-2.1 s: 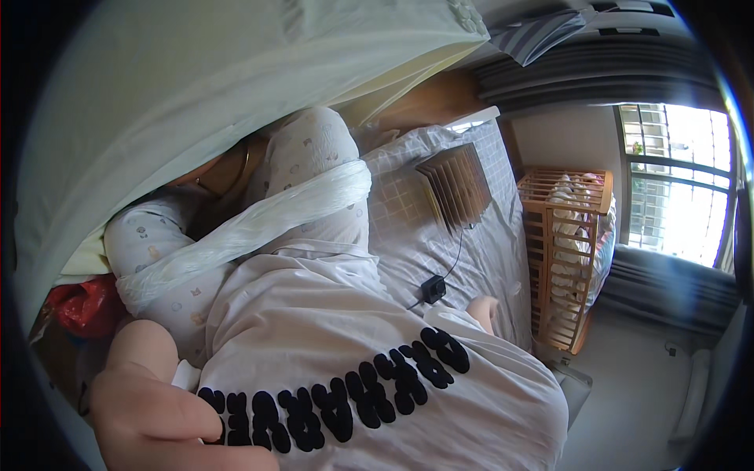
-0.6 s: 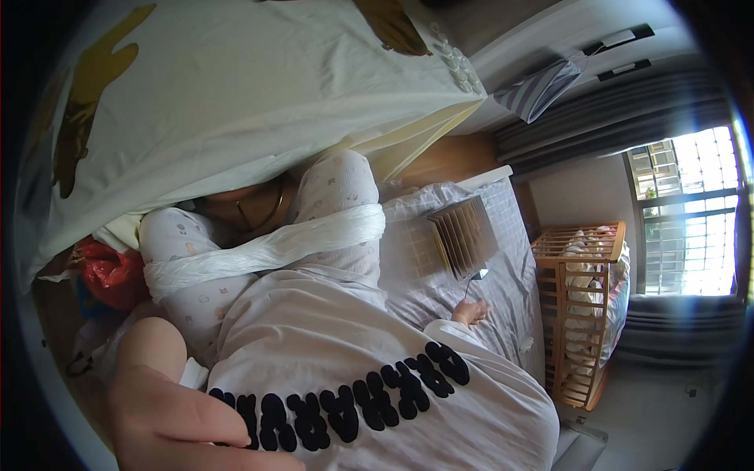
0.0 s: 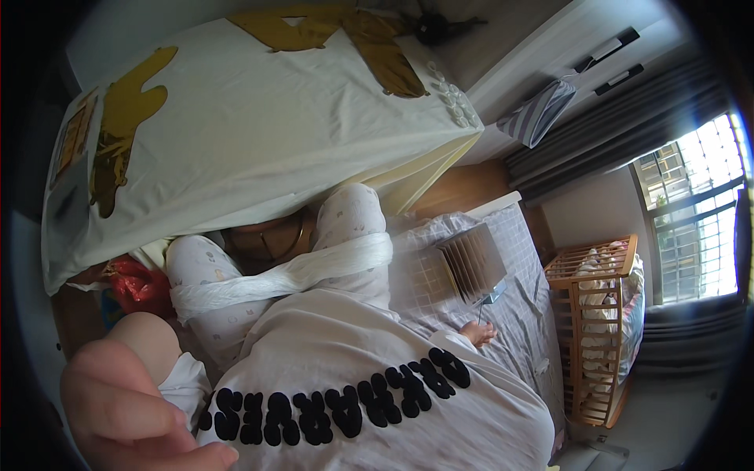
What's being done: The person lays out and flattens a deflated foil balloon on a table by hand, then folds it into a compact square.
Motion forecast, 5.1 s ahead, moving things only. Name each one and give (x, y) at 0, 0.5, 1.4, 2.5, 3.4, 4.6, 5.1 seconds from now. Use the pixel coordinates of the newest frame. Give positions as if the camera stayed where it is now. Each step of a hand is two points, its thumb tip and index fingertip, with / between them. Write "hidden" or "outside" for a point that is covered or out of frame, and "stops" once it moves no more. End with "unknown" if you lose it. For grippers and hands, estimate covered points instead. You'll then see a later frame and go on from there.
gold foil letter A balloon: (289, 28) (289, 28) (289, 28) (289, 28) (282, 21) outside outside
left hand: outside (354, 387)/(304, 370) (478, 317)/(473, 310) (298, 113)/(306, 101) (287, 79)/(287, 55) (286, 77)/(286, 58) (284, 61)/(279, 32)
right hand: (478, 323)/(491, 322) (477, 312)/(490, 311) (492, 310)/(506, 309) (493, 285)/(478, 278) (306, 59)/(303, 54) outside outside

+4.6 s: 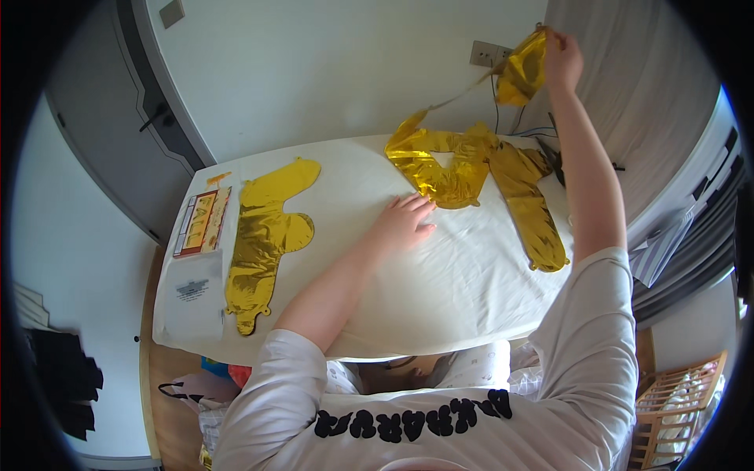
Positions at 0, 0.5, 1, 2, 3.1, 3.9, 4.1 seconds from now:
gold foil letter A balloon: (471, 100) (589, 162) outside (360, 274) (316, 329) stops
gold foil letter L balloon: (524, 194) (524, 194) (524, 194) (524, 194) (524, 194) (413, 106) (432, 173)
left hand: (431, 228)/(431, 203) (432, 216)/(424, 179) (374, 411)/(412, 311) (297, 271)/(282, 238) (267, 326)/(235, 298) (273, 322)/(264, 311) (274, 322)/(262, 309)
right hand: (547, 31)/(553, 34) (628, 221)/(646, 216) outside (373, 265)/(377, 230) (251, 302)/(257, 295) (470, 115)/(465, 120) (431, 263)/(421, 252)

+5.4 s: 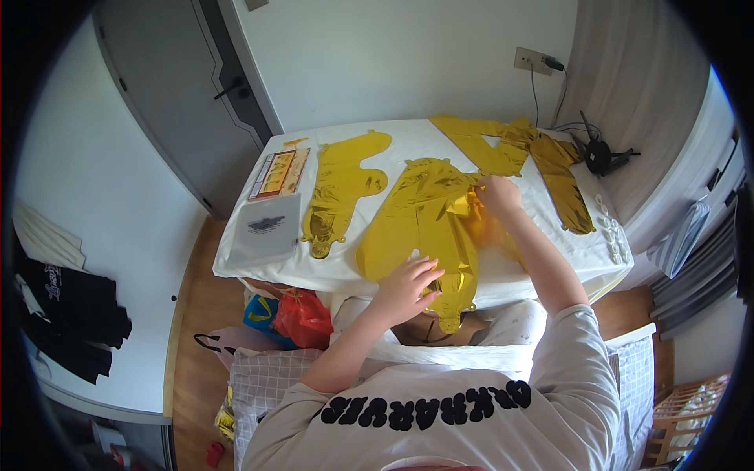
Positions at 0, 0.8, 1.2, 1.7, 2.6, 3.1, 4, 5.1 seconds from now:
gold foil letter L balloon: (448, 235) (445, 211) stops
left hand: (438, 294)/(441, 271) (439, 265)/(433, 231) (420, 251)/(405, 222) (402, 245)/(385, 222) (400, 248)/(383, 220) (406, 253)/(397, 227) (579, 241)/(572, 209) (571, 241)/(567, 217)
right hand: (482, 194)/(480, 187) (462, 184)/(472, 164) (431, 234)/(438, 207) (430, 234)/(437, 204) (431, 235)/(440, 197) (500, 210)/(504, 181) (577, 222)/(580, 219) (585, 206)/(584, 198)

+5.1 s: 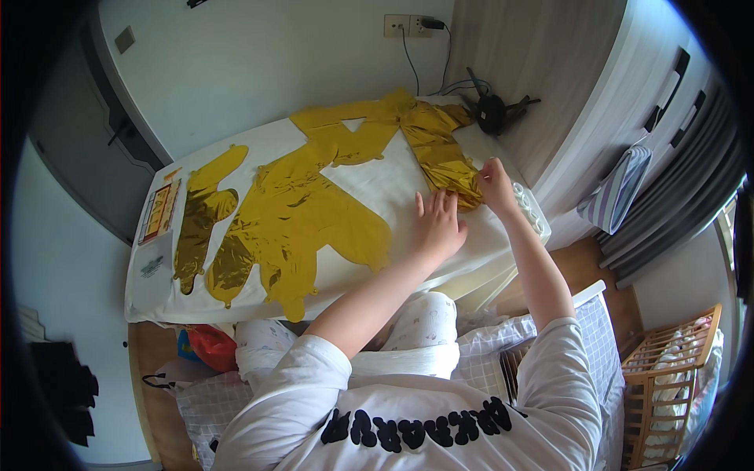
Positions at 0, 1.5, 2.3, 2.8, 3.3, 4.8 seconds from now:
gold foil letter L balloon: (441, 151) (437, 150) (437, 151) (437, 149) (440, 145) (447, 350)
left hand: (460, 220)/(451, 193) (459, 222)/(449, 195) (460, 221)/(451, 204) (460, 222)/(452, 199) (460, 222)/(451, 197) (452, 323)/(467, 356)
right hand: (478, 175)/(476, 166) (466, 198)/(469, 191) (475, 187)/(471, 176) (469, 203)/(463, 197) (477, 158)/(468, 145) (458, 399)/(452, 405)

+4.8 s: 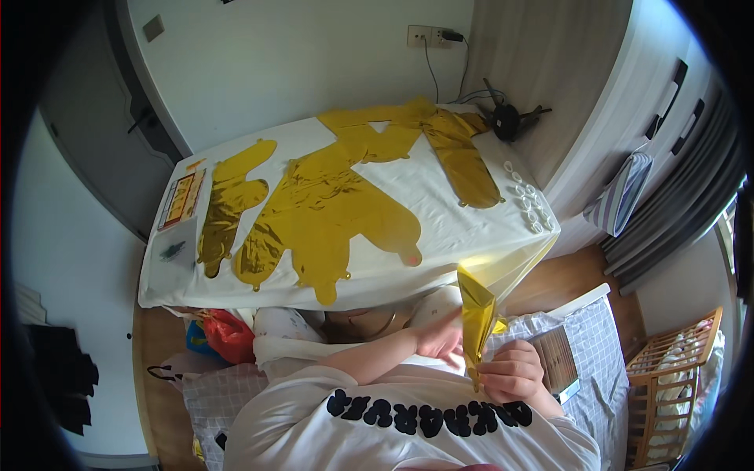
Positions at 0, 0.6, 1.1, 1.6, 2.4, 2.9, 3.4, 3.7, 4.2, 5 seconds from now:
gold foil letter L balloon: (477, 324) (425, 366) (376, 347) (299, 240) (320, 206) stops
left hand: (471, 312)/(483, 346) (430, 317)/(457, 318) (356, 330)/(395, 303) (296, 217)/(311, 204) (306, 209)/(300, 187) stops
right hand: (487, 372)/(482, 375) (503, 374)/(468, 376) (477, 321)/(436, 297) (379, 171)/(377, 168) (365, 150)/(364, 152) (369, 139)/(386, 121) (366, 220)/(366, 204) stops

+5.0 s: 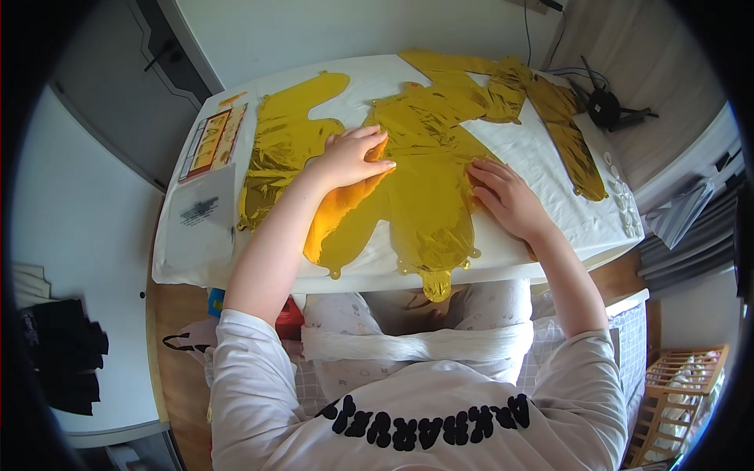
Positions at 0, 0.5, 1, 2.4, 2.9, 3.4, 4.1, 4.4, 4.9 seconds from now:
right hand: (480, 192)/(476, 168) (481, 189)/(475, 167) (482, 190)/(475, 168) (471, 81)/(475, 88) (466, 88)/(482, 74) (411, 81)/(419, 69) (429, 103)/(423, 90) (435, 94)/(428, 81) (431, 98)/(408, 85)

